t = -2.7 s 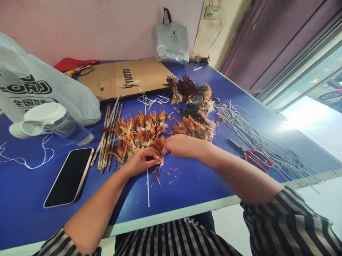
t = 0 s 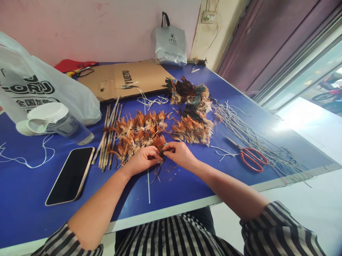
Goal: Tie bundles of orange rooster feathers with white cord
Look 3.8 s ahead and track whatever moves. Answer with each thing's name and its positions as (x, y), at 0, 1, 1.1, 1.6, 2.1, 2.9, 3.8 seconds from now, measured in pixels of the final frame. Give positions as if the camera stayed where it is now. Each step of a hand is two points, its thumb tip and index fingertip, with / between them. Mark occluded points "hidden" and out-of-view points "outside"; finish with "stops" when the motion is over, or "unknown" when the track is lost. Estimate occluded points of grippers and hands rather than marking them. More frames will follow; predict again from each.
left hand: (162, 162)/(162, 163) (162, 161)/(163, 161) (162, 161)/(163, 161) (163, 162)/(164, 165) (162, 160)/(163, 161) (162, 156)/(161, 155) (163, 158)/(159, 156)

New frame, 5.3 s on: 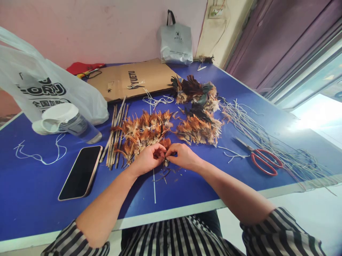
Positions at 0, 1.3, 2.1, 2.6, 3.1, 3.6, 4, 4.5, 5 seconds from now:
left hand: (165, 160)/(166, 154) (163, 160)/(164, 160) (164, 157)/(164, 159) (164, 156)/(164, 159) (164, 156)/(164, 158) (163, 156)/(164, 159) (164, 156)/(163, 159) (163, 157)/(163, 159) (160, 159)/(160, 162)
right hand: (170, 157)/(165, 158) (169, 157)/(167, 159) (170, 156)/(165, 157) (170, 155)/(166, 154) (170, 156)/(165, 156) (172, 155)/(166, 154) (172, 154)/(167, 153) (172, 156)/(168, 157) (175, 157)/(173, 158)

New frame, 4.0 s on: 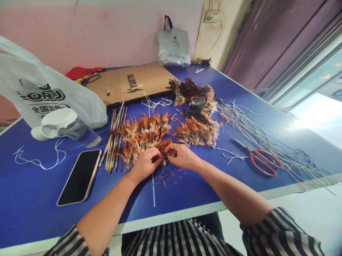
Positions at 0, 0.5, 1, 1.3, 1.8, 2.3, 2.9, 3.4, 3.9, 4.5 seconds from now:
left hand: (163, 159)/(162, 162) (162, 160)/(162, 161) (160, 162)/(159, 165) (160, 162)/(159, 164) (160, 162)/(159, 165) (160, 162)/(159, 164) (160, 162)/(159, 165) (160, 162)/(159, 165) (160, 162)/(159, 164) (156, 161)/(157, 164)
right hand: (171, 157)/(166, 156) (171, 158)/(167, 160) (174, 159)/(172, 161) (176, 157)/(170, 155) (172, 158)/(171, 161) (171, 157)/(168, 159) (172, 157)/(171, 158) (173, 159)/(171, 156) stops

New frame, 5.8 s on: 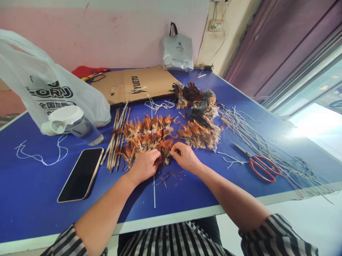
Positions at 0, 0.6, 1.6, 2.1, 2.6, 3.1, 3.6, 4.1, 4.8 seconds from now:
small bundle of orange rooster feathers: (166, 151) (165, 151) (167, 141) (161, 142) (158, 142) (157, 140) (167, 141) (169, 143) (169, 147)
left hand: (159, 160)/(159, 163) (159, 161)/(159, 164) (156, 145)/(163, 152) (163, 156)/(164, 153) (165, 157)/(161, 156) (162, 153)/(158, 153) (167, 157)/(163, 157) (167, 156)/(161, 152) (165, 154)/(165, 156)
right hand: (172, 152)/(173, 155) (172, 156)/(171, 155) (177, 147)/(176, 149) (172, 154)/(168, 155) (175, 151)/(171, 146) (173, 159)/(172, 160) (173, 151)/(174, 150) (168, 156)/(170, 157) (172, 157)/(172, 159)

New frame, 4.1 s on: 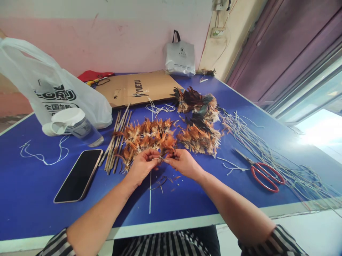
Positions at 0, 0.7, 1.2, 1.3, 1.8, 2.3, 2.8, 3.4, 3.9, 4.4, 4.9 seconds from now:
small bundle of orange rooster feathers: (167, 146) (167, 151) (168, 154) stops
left hand: (164, 160)/(159, 156) (163, 158)/(162, 160) (160, 162)/(160, 166) (160, 161)/(161, 164) (160, 163)/(162, 162) (164, 166)/(163, 168) (171, 165)/(164, 163) (167, 164)/(163, 166) (167, 165)/(163, 166) (167, 166)/(164, 167) (162, 171)/(161, 170)
right hand: (165, 160)/(167, 161) (169, 161)/(170, 163) (171, 161)/(172, 163) (172, 160)/(173, 162) (174, 160)/(175, 163) (175, 157)/(175, 161) (172, 157)/(173, 160) (171, 158)/(172, 160) (171, 158)/(169, 159) (169, 158)/(166, 157) (174, 164)/(173, 162)

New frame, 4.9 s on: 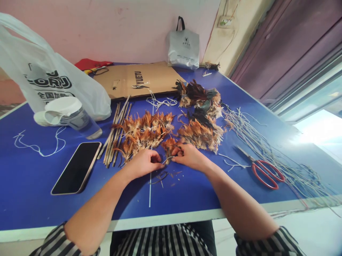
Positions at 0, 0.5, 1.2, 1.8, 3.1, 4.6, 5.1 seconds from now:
small bundle of orange rooster feathers: (169, 149) (170, 149) (171, 148) (171, 150) (155, 136) (155, 135) (161, 133)
left hand: (163, 166)/(161, 165) (162, 155)/(160, 157) (165, 157)/(164, 160) (169, 156)/(167, 160) (149, 146)/(146, 149) (151, 149)/(150, 152) (174, 150)/(171, 153)
right hand: (175, 159)/(174, 158) (175, 156)/(174, 159) (176, 155)/(176, 158) (176, 156)/(176, 158) (181, 146)/(179, 144) (178, 145)/(173, 148) (177, 146)/(172, 149)

